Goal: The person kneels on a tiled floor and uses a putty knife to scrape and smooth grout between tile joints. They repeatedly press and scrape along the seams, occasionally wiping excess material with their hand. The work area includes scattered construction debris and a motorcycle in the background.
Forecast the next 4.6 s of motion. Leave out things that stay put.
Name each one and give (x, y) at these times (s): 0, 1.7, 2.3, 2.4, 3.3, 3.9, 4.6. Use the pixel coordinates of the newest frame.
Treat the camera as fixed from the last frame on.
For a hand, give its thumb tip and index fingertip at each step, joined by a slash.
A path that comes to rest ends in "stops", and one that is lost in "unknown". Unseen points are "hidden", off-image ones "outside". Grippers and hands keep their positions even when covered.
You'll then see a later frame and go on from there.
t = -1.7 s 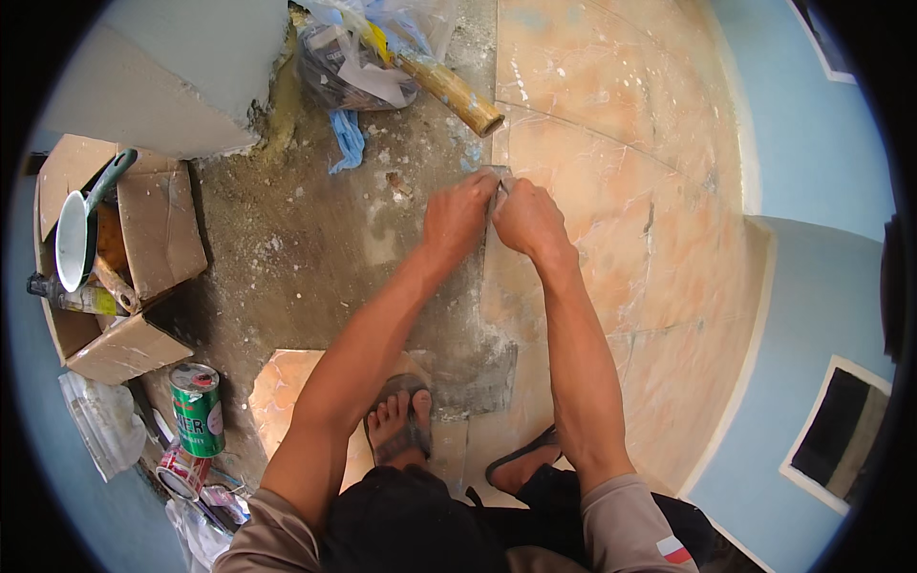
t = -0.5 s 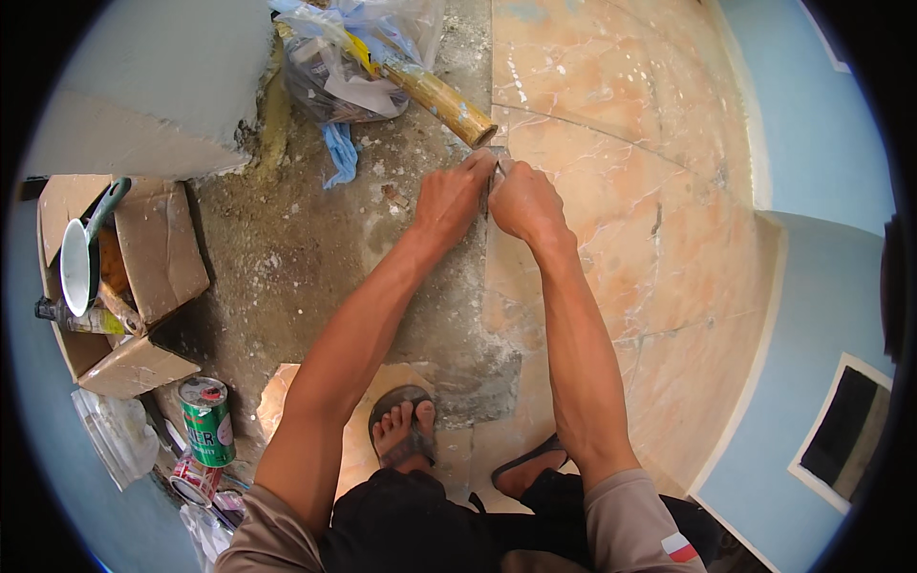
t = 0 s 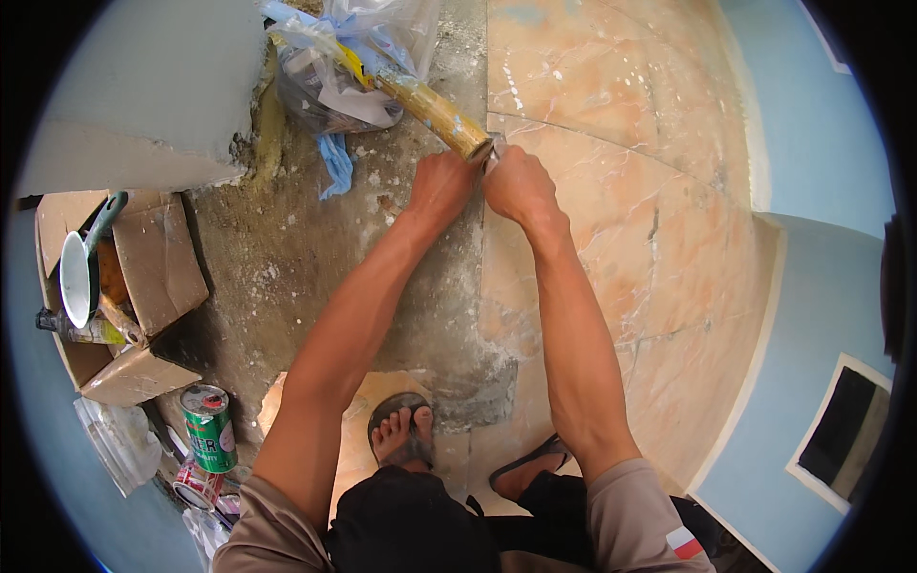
metal putty knife with wooden handle: (496, 155) (508, 284) (601, 434) (598, 431) (531, 362) (597, 375) (575, 359)
left hand: (471, 171)/(472, 158) (469, 284)/(480, 260) (522, 330)/(555, 296) (519, 321)/(553, 286) unknown
right hand: (494, 173)/(495, 171) (518, 312)/(516, 300) (594, 448)/(601, 436) (592, 441)/(600, 431) (531, 379)/(530, 361) (588, 376)/(590, 368) (568, 366)/(567, 367)

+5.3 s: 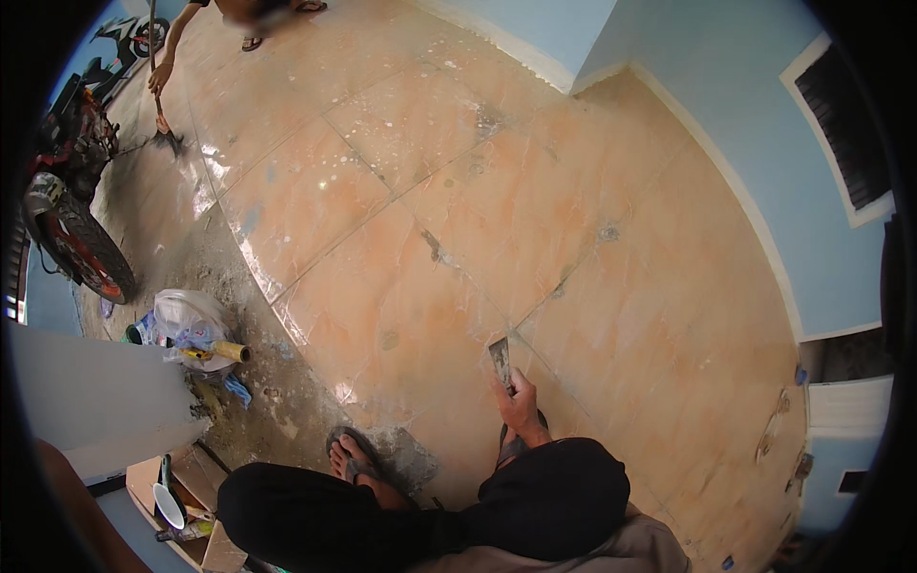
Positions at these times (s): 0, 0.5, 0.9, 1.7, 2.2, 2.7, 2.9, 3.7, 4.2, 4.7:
metal putty knife with wooden handle: (504, 371) (503, 342) (521, 316) (476, 294) (466, 265) (436, 217) (419, 226) (387, 235) (387, 235) (401, 233)
left hand: (331, 461)/(312, 405) (139, 495)/(98, 422) (99, 494)/(56, 440) (323, 404)/(314, 373) (388, 456)/(378, 423) (389, 457)/(382, 426) (388, 457)/(382, 426) (393, 455)/(385, 423) stops
right hand: (497, 377)/(505, 380) (502, 356)/(513, 348) (522, 332)/(530, 329) (471, 300)/(469, 279) (463, 276)/(462, 262) (429, 234)/(425, 226) (408, 242)/(408, 236) (386, 243)/(388, 239) (381, 246)/(382, 242) (397, 245)/(395, 240)

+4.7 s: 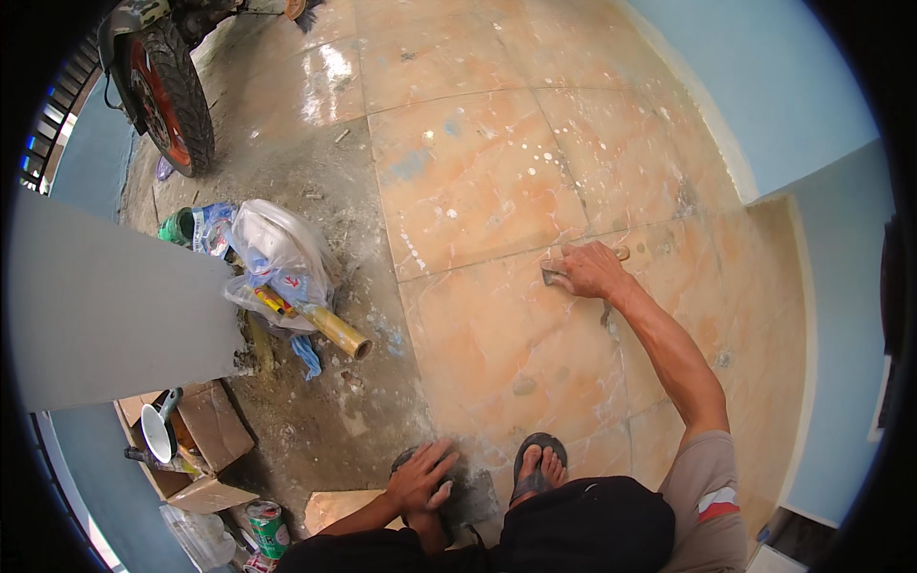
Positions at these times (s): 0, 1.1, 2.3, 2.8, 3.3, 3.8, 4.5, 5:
metal putty knife with wooden handle: (565, 269) (481, 276) (459, 278) (534, 287) (611, 288) (522, 315) (500, 313) (565, 279)
right hand: (555, 280)/(552, 272) (482, 286)/(482, 278) (462, 285)/(465, 280) (527, 299)/(522, 289) (590, 299)/(583, 288) (516, 324)/(509, 310) (494, 322)/(490, 305) (570, 281)/(572, 276)

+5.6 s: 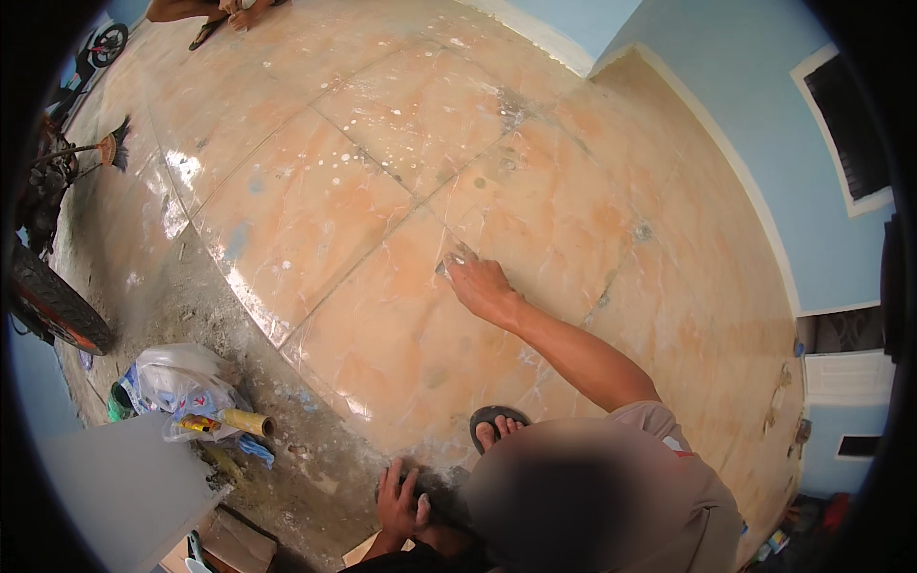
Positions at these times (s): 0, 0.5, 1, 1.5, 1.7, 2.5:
metal putty knife with wooden handle: (457, 269) (459, 252) (456, 235) (446, 215) (463, 237) (417, 260)
right hand: (457, 272)/(457, 262) (460, 253)/(463, 247) (451, 233)/(457, 231) (444, 228)/(446, 214) (458, 244)/(449, 228) (414, 277)/(398, 264)

